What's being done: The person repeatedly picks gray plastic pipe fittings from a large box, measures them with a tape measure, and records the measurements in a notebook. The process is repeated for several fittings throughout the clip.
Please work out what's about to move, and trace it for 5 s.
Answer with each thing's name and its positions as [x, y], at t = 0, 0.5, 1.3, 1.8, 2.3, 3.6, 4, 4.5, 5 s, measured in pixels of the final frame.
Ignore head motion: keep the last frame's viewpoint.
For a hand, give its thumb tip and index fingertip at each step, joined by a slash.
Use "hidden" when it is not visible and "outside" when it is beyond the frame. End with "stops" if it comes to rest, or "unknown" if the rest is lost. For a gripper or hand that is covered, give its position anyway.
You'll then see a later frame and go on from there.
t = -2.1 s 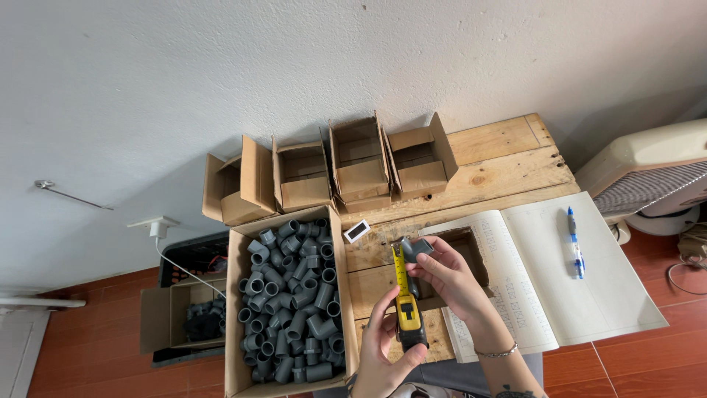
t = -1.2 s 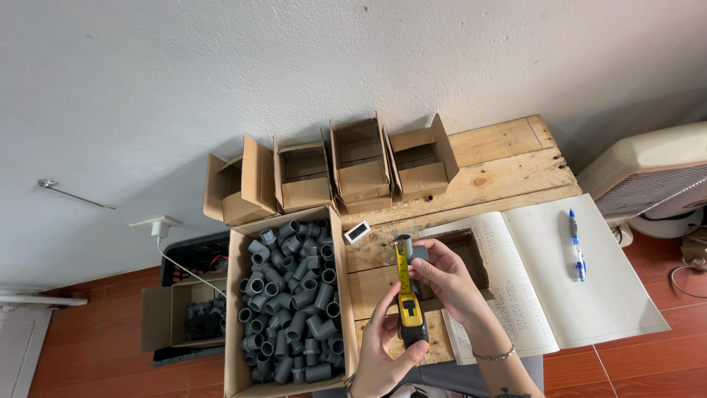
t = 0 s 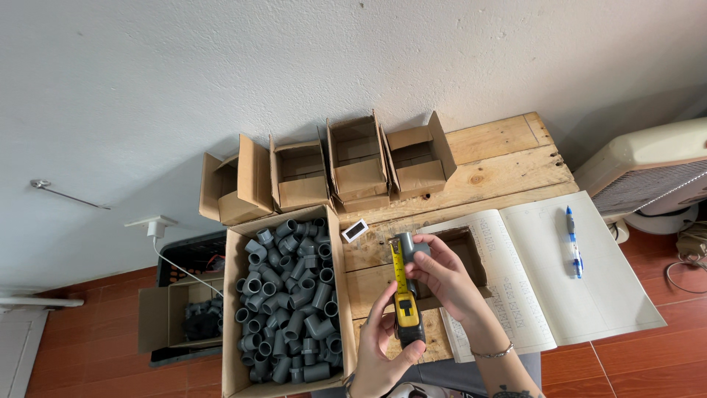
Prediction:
yellow and black tape measure: [408, 316] [413, 325] [416, 327] [415, 326] [413, 324] [413, 323] [376, 301] [379, 287] [372, 287]
gray plastic elbow fitting: [414, 249] [420, 253] [423, 252] [422, 253] [409, 245] [405, 246] [422, 249] [418, 261] [422, 285]
left hand: [423, 340]/[396, 283] [429, 348]/[409, 287] [429, 351]/[411, 289] [429, 348]/[408, 288] [426, 347]/[405, 288] [424, 348]/[404, 288] [394, 309]/[363, 268] [394, 301]/[371, 263] [426, 306]/[408, 274]
right hand: [414, 259]/[413, 243] [432, 241]/[427, 255] [433, 241]/[429, 256] [432, 242]/[427, 255] [428, 249]/[410, 239] [421, 256]/[411, 247] [440, 244]/[421, 243] [432, 253]/[418, 244] [420, 270]/[421, 274]

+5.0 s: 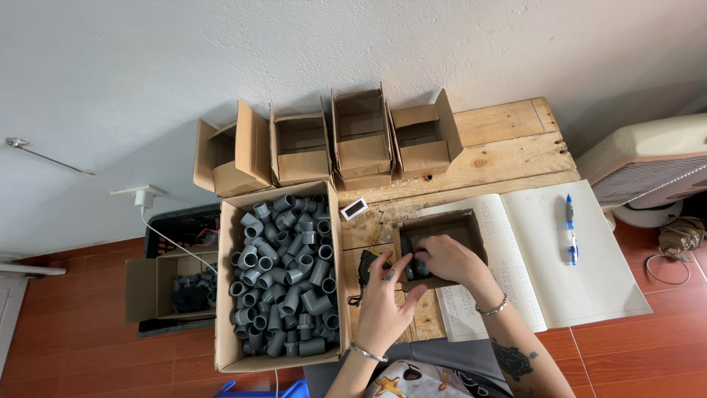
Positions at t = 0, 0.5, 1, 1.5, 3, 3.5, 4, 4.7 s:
blue and white pen: [571, 229] [571, 229] [571, 229] [605, 206] [558, 230] stops
left hand: [428, 288]/[411, 255] [425, 285]/[413, 256] [428, 288]/[414, 257] [427, 286]/[412, 256] [425, 285]/[413, 255] [405, 299]/[399, 266] [249, 270]/[245, 250] [310, 271]/[307, 254]
right hand: [420, 252]/[420, 256] [461, 246]/[450, 228] [575, 203]/[569, 192] [562, 195]/[560, 193] [581, 218]/[556, 201] [559, 208]/[545, 198] [500, 216]/[487, 211] [394, 271]/[380, 259]

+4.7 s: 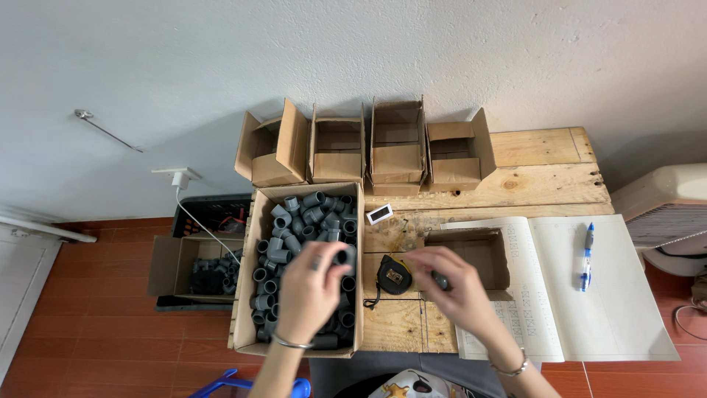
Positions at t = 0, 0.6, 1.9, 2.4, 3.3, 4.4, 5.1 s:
yellow and black tape measure: [393, 275] hidden [436, 304] [440, 309] [443, 312] [441, 317] [444, 319]
gray plastic elbow fitting: [341, 256] [430, 263] [454, 240] [451, 241] [452, 243] [456, 238] [455, 239]
left hand: [339, 261]/[339, 244] [428, 273]/[430, 260] [450, 328]/[432, 275] [451, 334]/[440, 282] [454, 336]/[442, 285] [452, 343]/[441, 290] [455, 345]/[444, 290]
right hand: [422, 271]/[410, 258] [427, 276]/[424, 249] [453, 249]/[459, 230] [450, 252]/[455, 230] [451, 253]/[455, 232] [454, 250]/[445, 236] [456, 250]/[447, 244]

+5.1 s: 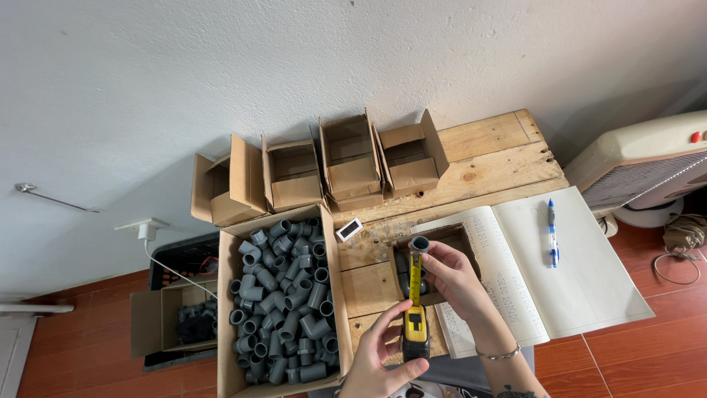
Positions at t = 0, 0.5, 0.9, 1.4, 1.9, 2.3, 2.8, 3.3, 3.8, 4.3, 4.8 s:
gray plastic elbow fitting: [420, 245] [419, 246] [419, 246] [425, 252] [425, 253] [425, 254] [425, 254] [427, 252] [418, 256] [409, 260] [410, 260]
right hand: [422, 257]/[413, 252] [421, 258]/[414, 252] [422, 258]/[413, 252] [427, 251]/[423, 255] [428, 251]/[424, 261] [429, 251]/[427, 260] [428, 252]/[431, 261] [429, 251]/[429, 259] [424, 254]/[403, 246] [420, 268]/[407, 256] [421, 266]/[409, 258]

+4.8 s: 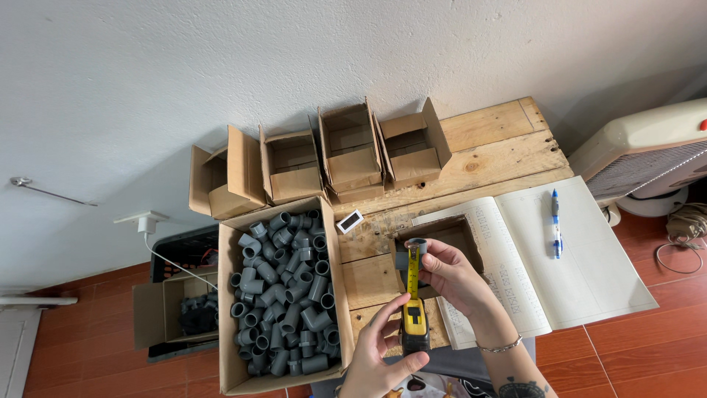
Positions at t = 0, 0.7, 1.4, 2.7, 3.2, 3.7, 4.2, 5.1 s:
left hand: [428, 352]/[411, 296] [428, 352]/[412, 296] [420, 341]/[399, 288] [424, 344]/[402, 289] [424, 343]/[402, 289] [422, 350]/[403, 293] [429, 357]/[415, 299] [428, 359]/[414, 299]
right hand: [423, 258]/[410, 251] [423, 257]/[410, 250] [420, 257]/[415, 241] [416, 260]/[416, 244] [415, 260]/[416, 243] [429, 244]/[413, 240] [435, 240]/[414, 244] [434, 241]/[414, 246]

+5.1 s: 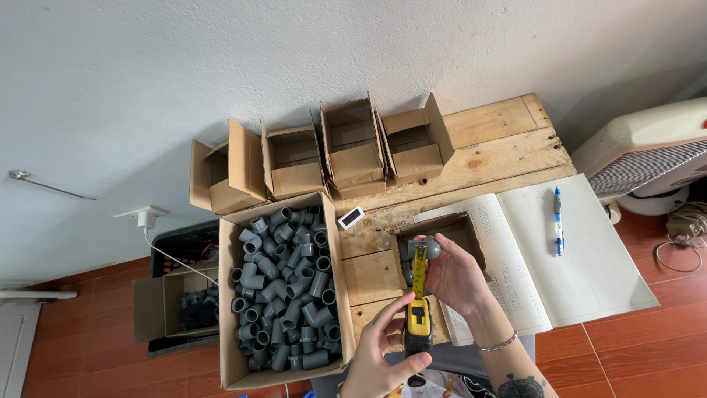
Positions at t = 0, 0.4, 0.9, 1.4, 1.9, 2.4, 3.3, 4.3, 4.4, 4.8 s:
yellow and black tape measure: [418, 326] [417, 326] [415, 325] [415, 322] [415, 322] [416, 323] [376, 278] [366, 281] stops
gray plastic elbow fitting: [425, 248] [425, 248] [415, 243] [407, 243] [407, 243] [408, 244] [439, 238] [429, 240] [428, 243] [415, 244]
left hand: [430, 353]/[415, 294] [430, 352]/[415, 293] [428, 352]/[413, 294] [428, 348]/[411, 292] [427, 347]/[411, 292] [427, 347]/[411, 292] [393, 291]/[368, 260] [434, 294]/[419, 271] [432, 293]/[419, 273] [418, 288]/[416, 275]
right hand: [436, 236]/[416, 241] [436, 236]/[415, 241] [436, 241]/[420, 239] [426, 249]/[410, 236] [427, 249]/[411, 237] [426, 249]/[411, 238] [441, 246]/[451, 243] [433, 245]/[430, 232] [431, 245]/[433, 228] [414, 246]/[421, 247]

